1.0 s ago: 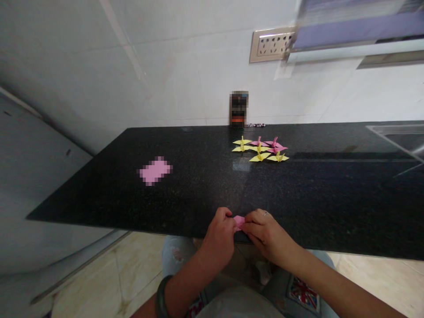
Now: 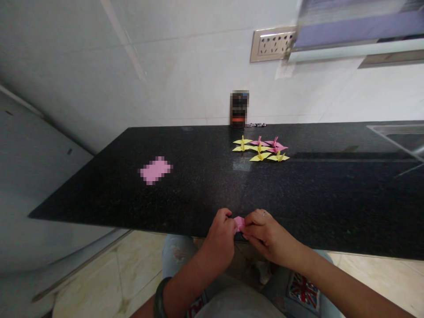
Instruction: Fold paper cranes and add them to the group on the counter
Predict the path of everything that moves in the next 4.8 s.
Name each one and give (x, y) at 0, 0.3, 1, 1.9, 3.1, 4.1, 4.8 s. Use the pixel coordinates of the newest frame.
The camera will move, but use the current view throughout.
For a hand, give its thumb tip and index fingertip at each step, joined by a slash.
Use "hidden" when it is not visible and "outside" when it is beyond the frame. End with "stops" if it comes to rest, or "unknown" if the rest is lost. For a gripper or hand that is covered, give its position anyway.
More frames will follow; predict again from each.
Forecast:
left hand: (233, 229)/(239, 232) (236, 238)/(242, 228) (238, 247)/(243, 234) (246, 240)/(240, 226) (239, 237)/(242, 235) (235, 228)/(238, 232) (234, 226)/(236, 228)
right hand: (247, 234)/(242, 237) (247, 234)/(243, 239) (248, 244)/(243, 237) (252, 259)/(246, 247) (245, 234)/(238, 236) (243, 226)/(242, 230) (247, 234)/(243, 236)

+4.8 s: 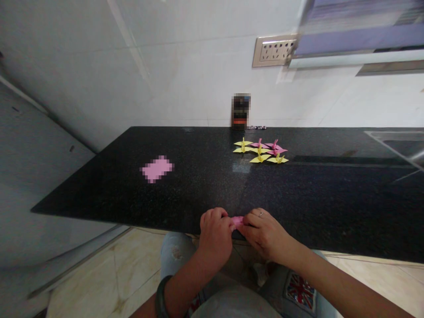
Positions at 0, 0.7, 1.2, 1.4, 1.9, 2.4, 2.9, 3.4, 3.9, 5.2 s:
pink origami paper being folded: (237, 223) (235, 222) (236, 223) (236, 222) (233, 228) (251, 185) (244, 155) (243, 159) stops
left hand: (233, 224)/(235, 227) (235, 242)/(237, 227) (235, 241)/(239, 227) (236, 242)/(239, 227) (224, 254)/(235, 241) (247, 194)/(250, 187) (245, 152)/(247, 155) (243, 154)/(247, 158) (243, 156)/(247, 154) (243, 160)/(250, 157)
right hand: (245, 232)/(241, 234) (246, 234)/(241, 234) (242, 230)/(234, 215) (240, 229)/(236, 225) (242, 242)/(238, 230) (257, 185)/(256, 199) (247, 155)/(247, 159) (248, 156)/(247, 158) (247, 158)/(247, 159) (247, 160)/(248, 165)

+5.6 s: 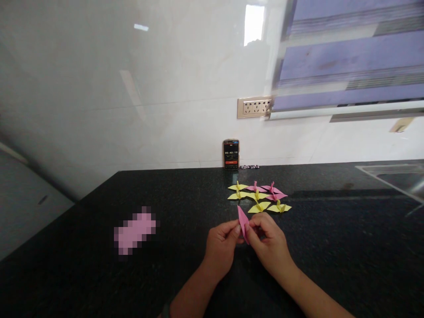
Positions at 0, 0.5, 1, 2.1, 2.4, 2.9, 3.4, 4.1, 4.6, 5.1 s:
left hand: (241, 227)/(246, 219) (240, 228)/(245, 219) (242, 229)/(246, 221) (239, 230)/(242, 229) (242, 229)/(245, 223) (235, 221)/(240, 223) (240, 224)/(243, 225) (241, 227)/(244, 222) (242, 228)/(242, 228) (241, 227)/(244, 229)
right hand: (248, 227)/(249, 232) (248, 231)/(241, 229) (247, 230)/(241, 229) (249, 229)/(245, 232) (247, 234)/(240, 230) (247, 233)/(245, 232) (246, 234)/(243, 240) (247, 232)/(242, 228) (245, 230)/(244, 227) (247, 229)/(246, 235)

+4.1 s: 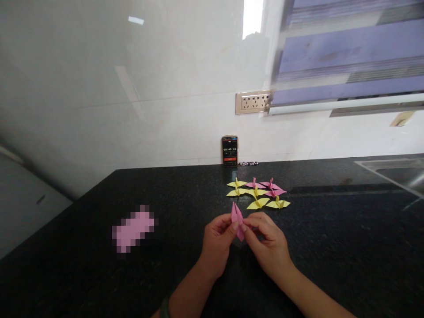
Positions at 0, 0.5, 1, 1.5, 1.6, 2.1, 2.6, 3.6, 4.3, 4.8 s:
pink origami paper being folded: (237, 222) (236, 223) (238, 225) (240, 227) (239, 227) (239, 231) (242, 231) (239, 233) (244, 243) (244, 244)
left hand: (239, 224)/(242, 219) (240, 226)/(241, 225) (239, 224)/(243, 227) (240, 224)/(245, 226) (241, 224)/(243, 222) (239, 225)/(244, 228) (242, 227)/(243, 229) (242, 227)/(243, 230) (247, 238)/(247, 245) (250, 238)/(248, 245)
right hand: (246, 229)/(241, 226) (243, 227)/(242, 224) (245, 226)/(245, 232) (245, 224)/(244, 233) (245, 225)/(244, 232) (243, 225)/(243, 232) (245, 223)/(242, 230) (242, 226)/(239, 223) (244, 227)/(246, 237) (242, 234)/(241, 236)

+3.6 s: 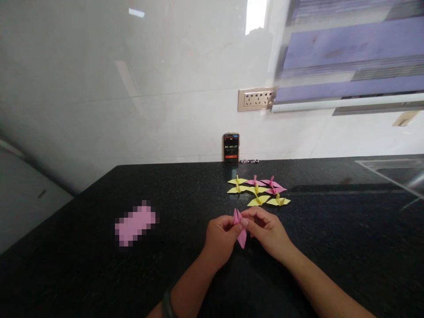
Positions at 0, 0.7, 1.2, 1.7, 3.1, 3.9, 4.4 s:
pink origami paper being folded: (240, 228) (245, 238) (244, 238) (247, 244) (243, 231) stops
left hand: (243, 223)/(244, 226) (248, 233)/(248, 240) (250, 233)/(249, 240) (251, 234)/(250, 244) (244, 223)/(247, 230) (239, 218)/(244, 231) (237, 218)/(239, 228)
right hand: (243, 221)/(240, 218) (245, 222)/(247, 232) (243, 228)/(242, 231) (246, 217)/(248, 234) (244, 223)/(245, 230) stops

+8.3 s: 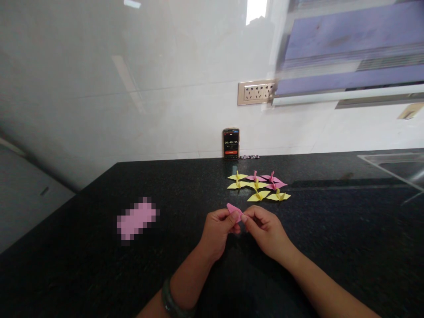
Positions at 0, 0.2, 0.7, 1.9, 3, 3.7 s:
pink origami paper being folded: (235, 213) (236, 216) (239, 221) (236, 224) (237, 212) (238, 212)
right hand: (244, 218)/(244, 225) (242, 219)/(245, 226) (238, 225)/(247, 236) (237, 222)/(239, 235) (242, 218)/(240, 223) (242, 219)/(240, 221)

